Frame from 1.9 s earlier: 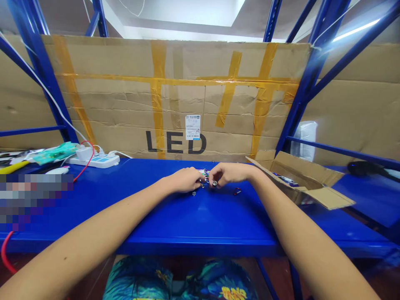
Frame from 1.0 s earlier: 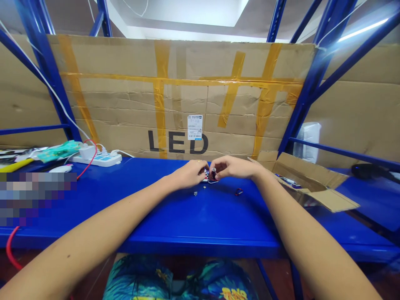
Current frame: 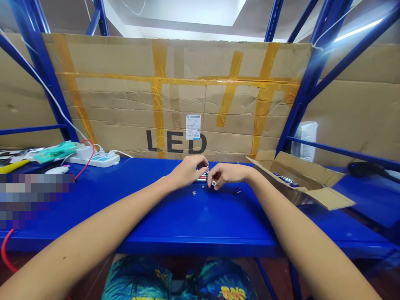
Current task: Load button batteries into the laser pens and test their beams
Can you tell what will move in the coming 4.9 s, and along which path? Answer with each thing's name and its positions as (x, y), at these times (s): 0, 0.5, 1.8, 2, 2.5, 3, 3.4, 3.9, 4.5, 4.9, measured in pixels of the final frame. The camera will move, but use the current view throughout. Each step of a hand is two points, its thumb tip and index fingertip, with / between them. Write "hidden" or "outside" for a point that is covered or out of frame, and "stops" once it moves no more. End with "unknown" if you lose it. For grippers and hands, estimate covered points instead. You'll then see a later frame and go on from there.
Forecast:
red laser pen: (214, 182) (215, 172) (215, 176) (214, 177) (212, 175) (211, 176) (209, 172) (207, 163) stops
button battery: (202, 187) (202, 187) (203, 186) (204, 183) (207, 173) hidden hidden hidden hidden hidden
button battery: (194, 193) (194, 193) (194, 193) (194, 193) (194, 193) (194, 194) (200, 168) hidden hidden hidden
left hand: (207, 168)/(207, 168) (211, 175)/(213, 177) (200, 187)/(203, 188) (201, 185)/(204, 186) (207, 176)/(211, 179) (193, 195)/(192, 194) (201, 171)/(201, 172) (202, 165)/(201, 167) (200, 166)/(202, 168) (200, 168)/(202, 170)
right hand: (216, 190)/(210, 188) (217, 179)/(212, 178) (219, 184)/(215, 182) (219, 185)/(216, 183) (216, 182)/(214, 181) (216, 182)/(213, 182) (214, 179)/(209, 180) (209, 167)/(205, 163) (205, 168)/(205, 165) (205, 165)/(205, 170)

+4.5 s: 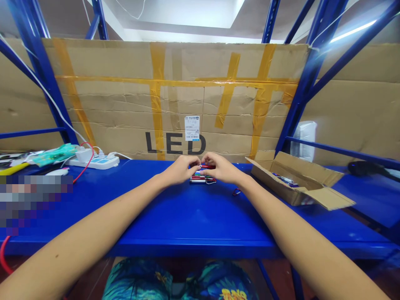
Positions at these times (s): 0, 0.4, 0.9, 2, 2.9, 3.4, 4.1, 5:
red laser pen: (204, 167) (206, 167) (205, 168) (203, 171) (196, 167) (203, 169) (202, 167) (199, 167)
red pen cap with key clip: (237, 193) (237, 193) (237, 193) (237, 193) (235, 191) (211, 173) (207, 169) hidden
left hand: (199, 167)/(201, 170) (199, 170)/(201, 172) (199, 169)/(201, 171) (201, 170)/(202, 172) (199, 162)/(202, 160) (208, 172)/(208, 173) (207, 168)/(205, 170) (203, 168)/(205, 164)
right hand: (204, 169)/(203, 166) (204, 167)/(204, 171) (204, 170)/(204, 170) (203, 168)/(208, 177) (228, 194)/(229, 193) (208, 174)/(208, 176) (205, 169)/(208, 174) (205, 167)/(197, 169)

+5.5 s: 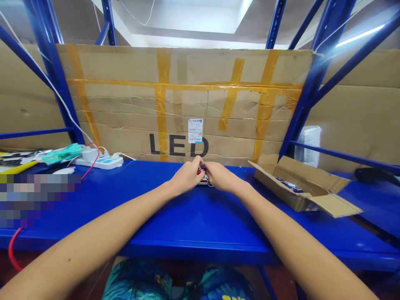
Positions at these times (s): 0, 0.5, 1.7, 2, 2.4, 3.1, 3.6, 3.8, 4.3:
red laser pen: (201, 170) (201, 170) (204, 165) (205, 168) stops
left hand: (203, 172)/(204, 167) (204, 171)/(205, 166) (203, 166)/(204, 165) (206, 169)/(206, 167) (185, 143)/(201, 154) stops
right hand: (208, 172)/(203, 175) (208, 172)/(203, 172) (208, 167)/(209, 174) (210, 168)/(208, 174) (212, 165)/(212, 173) stops

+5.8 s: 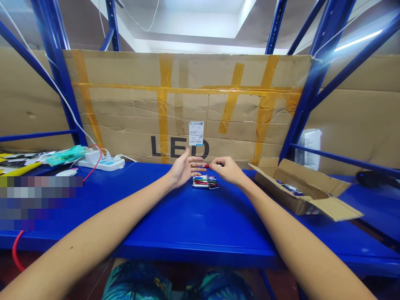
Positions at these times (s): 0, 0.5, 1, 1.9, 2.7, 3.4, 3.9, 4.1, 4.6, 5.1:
red laser pen: (208, 166) (206, 167) (206, 167) (206, 169) (204, 168) (203, 172) stops
red pen cap with key clip: hidden (214, 168) (213, 168) (216, 166) (213, 169) (212, 174) stops
left hand: (192, 148)/(203, 160) (202, 166)/(203, 165) (202, 170)/(202, 167) (201, 172)/(202, 171) (198, 166)/(198, 166) (199, 171)/(200, 171) (197, 170)/(199, 172) (190, 168)/(191, 170) (183, 170)/(185, 171) (184, 170)/(185, 171)
right hand: (211, 166)/(211, 172) (213, 172)/(209, 165) (215, 170)/(211, 167) (219, 166)/(219, 162) (216, 169)/(213, 171) (216, 173)/(213, 174) (214, 172)/(212, 175) (220, 172)/(218, 173) (224, 177)/(222, 178) (224, 177)/(222, 178)

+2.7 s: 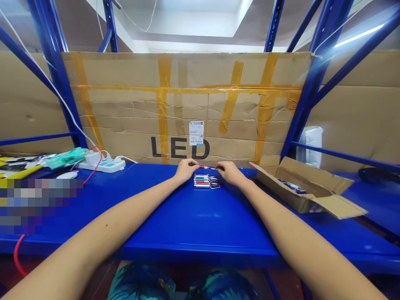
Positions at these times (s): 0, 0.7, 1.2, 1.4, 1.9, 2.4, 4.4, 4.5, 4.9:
left hand: (199, 166)/(199, 166) (199, 171)/(200, 171) (198, 170)/(199, 172) (190, 168)/(192, 170) (184, 170)/(186, 171) (184, 171)/(186, 172) (184, 170)/(185, 171) (184, 170)/(185, 171) (199, 175)/(202, 177)
right hand: (217, 169)/(214, 171) (217, 173)/(214, 174) (215, 172)/(213, 175) (221, 171)/(219, 173) (225, 176)/(223, 178) (225, 177)/(223, 178) unknown

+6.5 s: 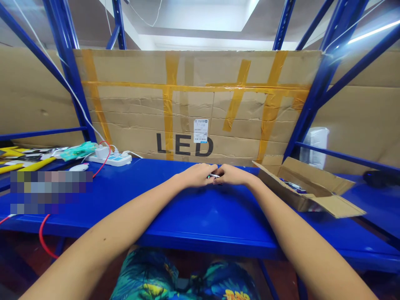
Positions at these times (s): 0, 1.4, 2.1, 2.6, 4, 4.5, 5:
left hand: (214, 180)/(214, 176) (211, 173)/(205, 179) (207, 187)/(206, 187) (208, 180)/(204, 181) (208, 185)/(205, 187) (198, 184)/(197, 182) (201, 188)/(196, 191)
right hand: (216, 183)/(219, 185) (215, 178)/(216, 184) (219, 184)/(222, 187) (221, 184)/(219, 186) (226, 180)/(221, 183) (217, 183)/(215, 183) (215, 182)/(215, 180)

